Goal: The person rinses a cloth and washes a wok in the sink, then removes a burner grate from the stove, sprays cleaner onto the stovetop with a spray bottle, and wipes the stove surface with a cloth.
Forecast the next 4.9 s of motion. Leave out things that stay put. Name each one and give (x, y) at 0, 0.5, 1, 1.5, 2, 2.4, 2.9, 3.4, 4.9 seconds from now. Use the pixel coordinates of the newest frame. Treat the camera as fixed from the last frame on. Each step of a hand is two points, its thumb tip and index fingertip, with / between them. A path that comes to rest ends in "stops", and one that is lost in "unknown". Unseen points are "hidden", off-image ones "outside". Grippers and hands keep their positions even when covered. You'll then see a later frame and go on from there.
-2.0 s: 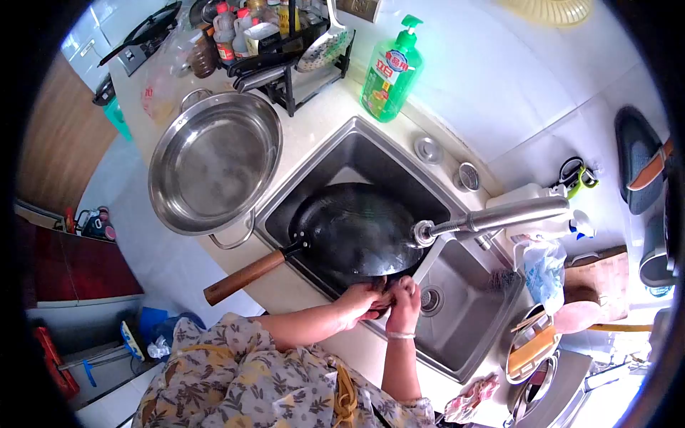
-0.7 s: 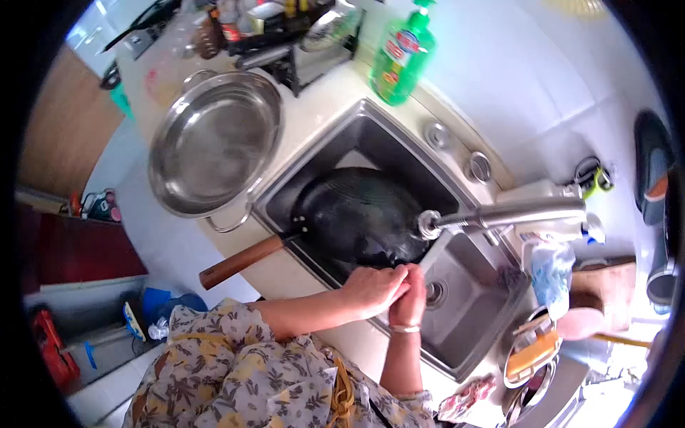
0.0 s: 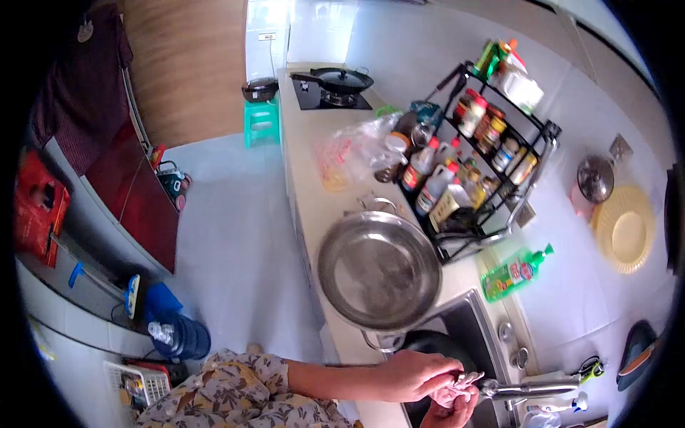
beige-pink cleaning cloth: (454, 388) (245, 203) (211, 148) (209, 113) (247, 95) (274, 75) (287, 77) (286, 72) (315, 71)
left hand: (448, 382)/(459, 368) (237, 195)/(244, 191) (195, 130)/(201, 129) (199, 104)/(203, 104) (241, 89)/(243, 89) (266, 74)/(267, 72) (280, 79)/(285, 76) (279, 74)/(281, 71) (315, 71)/(320, 69)
right hand: (465, 394)/(467, 382) (253, 227)/(264, 224) (238, 161)/(237, 162) (219, 115)/(218, 117) (265, 93)/(266, 93) (288, 72)/(289, 71) (282, 80)/(287, 77) (279, 74)/(282, 71) (316, 69)/(320, 69)

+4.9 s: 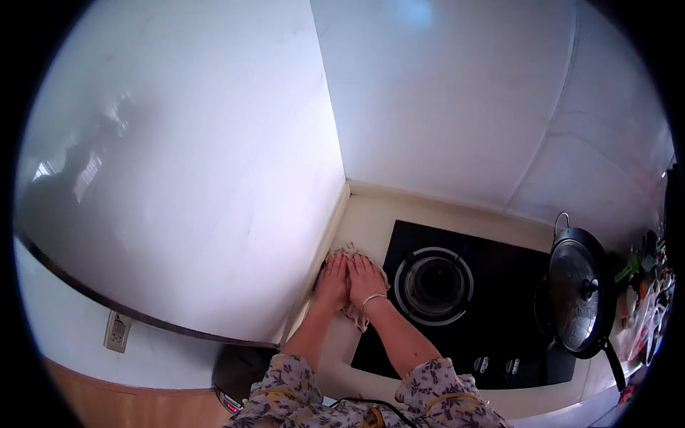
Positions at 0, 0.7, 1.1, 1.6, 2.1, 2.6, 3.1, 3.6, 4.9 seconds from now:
beige-pink cleaning cloth: (351, 280) (351, 321) (367, 341) (373, 300) (376, 257) (391, 224) (415, 225) (481, 233) (487, 308)
left hand: (349, 278)/(344, 257) (349, 352)/(345, 328) (361, 369)/(361, 347) (376, 316)/(373, 287) (387, 266)/(381, 241) (396, 226)/(397, 209) (420, 231)/(430, 218) (474, 239)/(482, 237) (414, 309)/(412, 292)
right hand: (353, 277)/(352, 260) (352, 345)/(351, 326) (371, 367)/(370, 344) (372, 298)/(376, 283) (374, 248)/(380, 236) (403, 226)/(403, 209) (437, 237)/(437, 228) (488, 246)/(497, 238) (470, 343)/(472, 331)

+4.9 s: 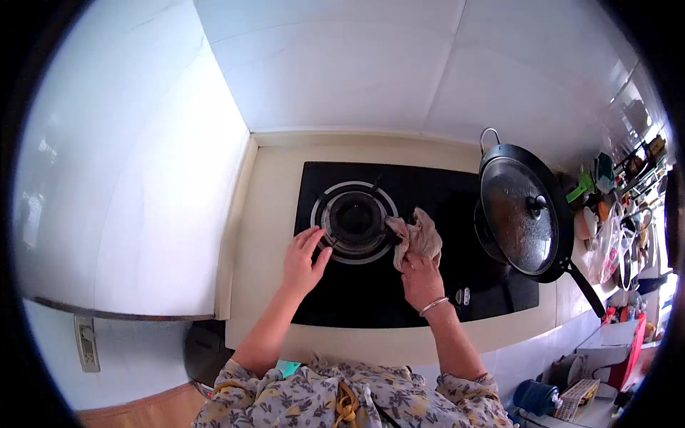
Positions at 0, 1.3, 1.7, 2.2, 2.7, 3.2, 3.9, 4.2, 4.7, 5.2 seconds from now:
beige-pink cleaning cloth: (416, 238) (397, 263) (398, 261) (389, 247) (396, 210) (363, 186) (323, 189) (315, 203) (320, 229) (360, 254)
black ring burner grate: (354, 218) (355, 219) (356, 214) (347, 202) (282, 241) (272, 268) stops
left hand: (329, 249)/(323, 231) (329, 253)/(324, 252) (329, 237)/(323, 240) (311, 216)/(309, 224) (250, 273)/(248, 279) (245, 304)/(244, 302) (245, 308)/(239, 309) (245, 312)/(234, 304) (293, 296)/(276, 270) (349, 273)/(348, 244)
right hand: (405, 278)/(404, 264) (388, 290)/(392, 270) (396, 284)/(396, 269) (384, 261)/(384, 250) (392, 213)/(389, 204) (366, 184)/(357, 182) (322, 210)/(322, 195) (310, 230)/(309, 215) (320, 258)/(323, 244) (372, 268)/(366, 259)

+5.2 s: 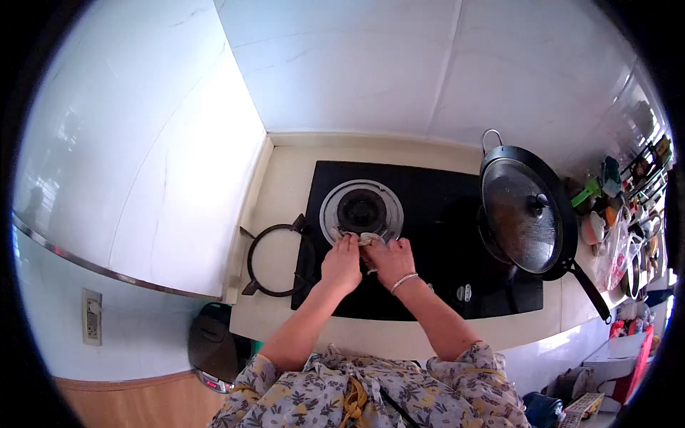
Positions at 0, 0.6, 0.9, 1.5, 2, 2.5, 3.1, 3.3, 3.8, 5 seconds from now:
beige-pink cleaning cloth: (364, 245) (396, 212) (396, 205) (376, 237) (390, 201) (382, 238) (386, 268) (382, 273) (384, 239) (382, 240)
left hand: (352, 263)/(353, 235) (387, 255)/(396, 226) (394, 251)/(398, 222) (362, 271)/(366, 257) (398, 249)/(399, 234) (367, 272)/(375, 253) (379, 293)/(382, 279) (375, 291)/(379, 285) (387, 273)/(383, 248) (381, 284)/(378, 257)
right hand: (375, 260)/(369, 250) (406, 222)/(401, 217) (402, 219)/(396, 210) (380, 255)/(381, 246) (397, 207)/(390, 200) (382, 257)/(380, 247) (416, 246)/(412, 237) (401, 264)/(403, 259) (401, 235)/(401, 230) (392, 231)/(389, 219)

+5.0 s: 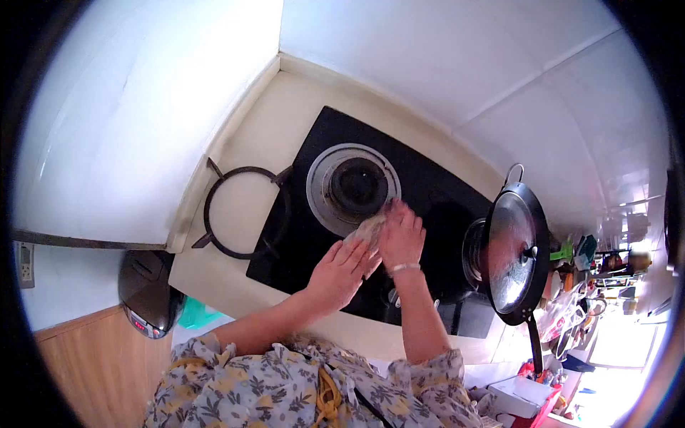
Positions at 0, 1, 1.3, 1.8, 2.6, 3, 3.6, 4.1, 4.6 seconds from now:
beige-pink cleaning cloth: (374, 228) (379, 226) (388, 215) (387, 188) (348, 239) (321, 218) (312, 190) (303, 207) (317, 171)
left hand: (360, 279)/(368, 250) (348, 283)/(349, 252) (348, 286)/(350, 254) (349, 285)/(352, 253) (330, 285)/(339, 267) (278, 279)/(277, 259) (265, 276)/(264, 257) (255, 276)/(252, 254) (251, 262)/(246, 239)
right hand: (388, 223)/(390, 208) (398, 212)/(397, 198) (401, 186)/(392, 171) (381, 164)/(367, 156) (353, 240)/(360, 227) (316, 213)/(318, 203) (326, 159)/(328, 158) (312, 198)/(314, 191) (345, 143)/(348, 143)

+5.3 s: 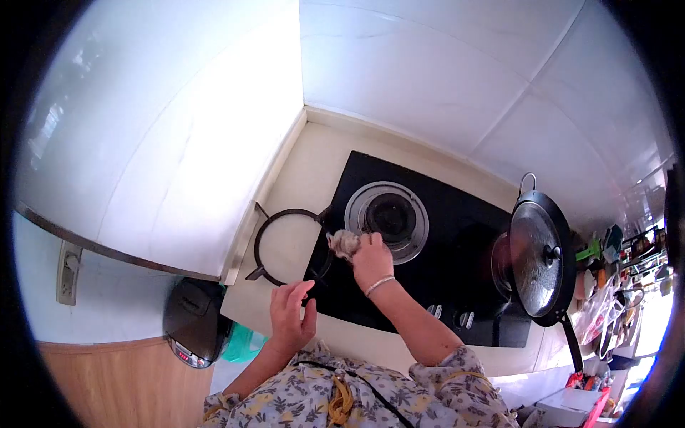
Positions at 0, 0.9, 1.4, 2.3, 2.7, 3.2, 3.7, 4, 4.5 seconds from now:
beige-pink cleaning cloth: (346, 244) (355, 233) (411, 251) (413, 254) (425, 207) (356, 162) (411, 164) (443, 194) (408, 280)
left hand: (311, 301)/(311, 284) (318, 307)/(322, 292) (327, 310)/(336, 296) (368, 324)/(380, 308) (375, 318)/(380, 285) (376, 319)/(380, 284) (377, 319)/(381, 283) (376, 318)/(381, 285) (371, 320)/(373, 301)
right hand: (354, 258)/(356, 251) (353, 248)/(356, 238) (419, 248)/(417, 243) (409, 270)/(409, 256) (424, 213)/(421, 205) (352, 169)/(346, 168) (410, 165)/(402, 160) (440, 199)/(437, 192) (400, 289)/(394, 277)

